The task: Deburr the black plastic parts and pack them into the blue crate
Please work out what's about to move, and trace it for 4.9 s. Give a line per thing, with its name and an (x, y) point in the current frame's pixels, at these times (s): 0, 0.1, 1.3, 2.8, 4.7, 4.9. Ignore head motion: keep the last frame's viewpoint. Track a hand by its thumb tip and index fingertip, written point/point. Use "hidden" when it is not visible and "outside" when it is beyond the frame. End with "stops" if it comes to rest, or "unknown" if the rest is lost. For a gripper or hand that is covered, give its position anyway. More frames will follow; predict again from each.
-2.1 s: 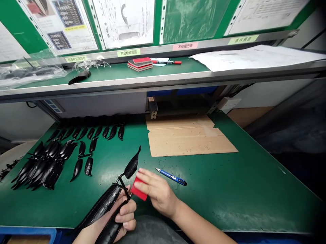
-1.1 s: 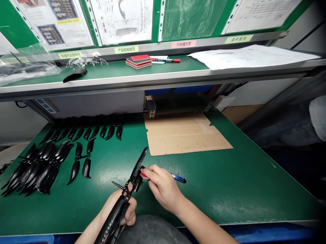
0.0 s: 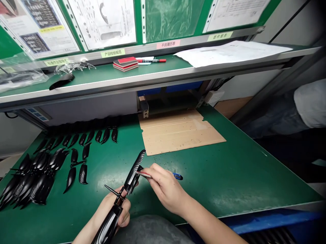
red sanding pad: (144, 174) (143, 178) (143, 191) stops
bunch of long black plastic parts: (111, 220) (112, 221) (132, 218) (108, 201) (122, 188) (125, 201)
left hand: (128, 188)/(137, 187) (129, 188)/(138, 187) (135, 198)/(125, 200) (110, 182)/(104, 192) (121, 188)/(128, 184) (129, 188)/(137, 184)
right hand: (151, 178)/(140, 174) (150, 177)/(139, 174) (143, 185)/(140, 185) (132, 186)/(122, 178) (116, 192)/(117, 182) (134, 189)/(133, 174)

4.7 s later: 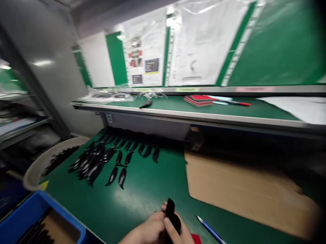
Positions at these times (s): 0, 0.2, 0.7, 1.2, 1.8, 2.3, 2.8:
blue craft knife: (211, 230) (211, 230) (211, 225) outside outside outside outside
bunch of long black plastic parts: (172, 220) (171, 239) (178, 243) outside outside outside outside
left hand: (175, 221)/(178, 220) (179, 226)/(185, 228) (180, 228)/(185, 226) outside outside (185, 241)/(187, 233) (183, 240)/outside
right hand: (168, 221)/(162, 208) (186, 232)/(180, 212) (217, 230)/(209, 221) outside/(194, 240) outside outside outside

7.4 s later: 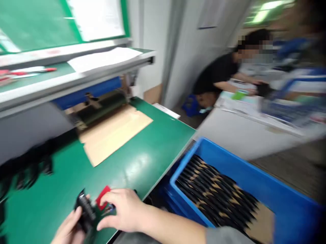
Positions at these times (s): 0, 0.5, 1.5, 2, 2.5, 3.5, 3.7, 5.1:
blue craft knife: hidden (60, 232) hidden hidden hidden hidden (49, 230) (80, 196)
right hand: (95, 230)/(100, 205) outside/(57, 235) (36, 243)/(66, 229) (20, 243)/(49, 231) outside/(46, 243) outside/(62, 237) outside/(56, 239) outside/(60, 237)

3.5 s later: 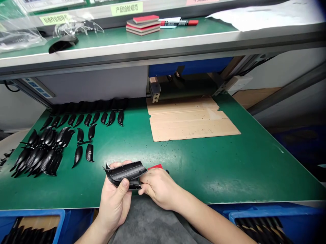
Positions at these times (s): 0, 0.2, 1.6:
blue craft knife: hidden (147, 182) (166, 170)
bunch of long black plastic parts: (126, 174) (125, 174) (124, 181)
left hand: (126, 176)/(118, 164) (124, 175)/(117, 163) (129, 174)/(119, 173)

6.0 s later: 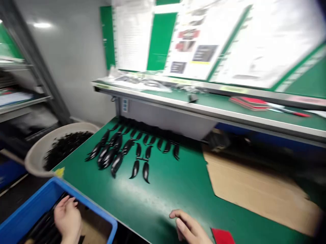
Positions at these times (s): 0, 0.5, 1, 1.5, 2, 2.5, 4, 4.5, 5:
red sanding pad: (223, 237) (223, 237) (223, 237) (223, 237) outside outside outside outside outside
sprue of four black plastic parts: hidden hidden hidden hidden (204, 195) (178, 190) (239, 240) (239, 236) (240, 237)
left hand: (75, 197)/(72, 194) (158, 161)/(152, 155) (277, 175)/(269, 165) (273, 176)/(258, 163) (195, 214)/(191, 211) (180, 186)/(174, 186) (258, 243)/outside outside outside
right hand: (179, 217)/(172, 218) outside outside outside outside/(246, 243) outside/(247, 231) outside outside outside

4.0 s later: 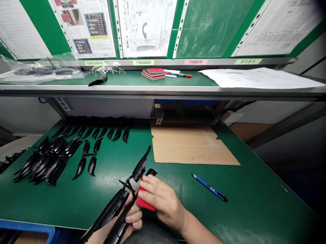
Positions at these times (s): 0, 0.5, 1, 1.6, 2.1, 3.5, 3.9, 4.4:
red sanding pad: (146, 199) (151, 187) (146, 202) (162, 179) (157, 190) hidden (176, 189) (176, 189)
sprue of four black plastic parts: (127, 193) (127, 190) (129, 190) (130, 193) (131, 195) (146, 214) (151, 219) (159, 240)
left hand: (132, 190)/(134, 199) (134, 190)/(135, 199) (134, 192)/(137, 200) (133, 189)/(138, 192) (134, 190)/(132, 197) (149, 199)/(151, 170) (157, 207)/(152, 199) (167, 236)/(152, 225)
right hand: (152, 197)/(141, 189) (155, 194)/(143, 186) (155, 195)/(143, 188) (161, 175)/(158, 178) (158, 189)/(150, 193) (158, 206)/(158, 189) (159, 206)/(158, 201) (183, 238)/(176, 234)

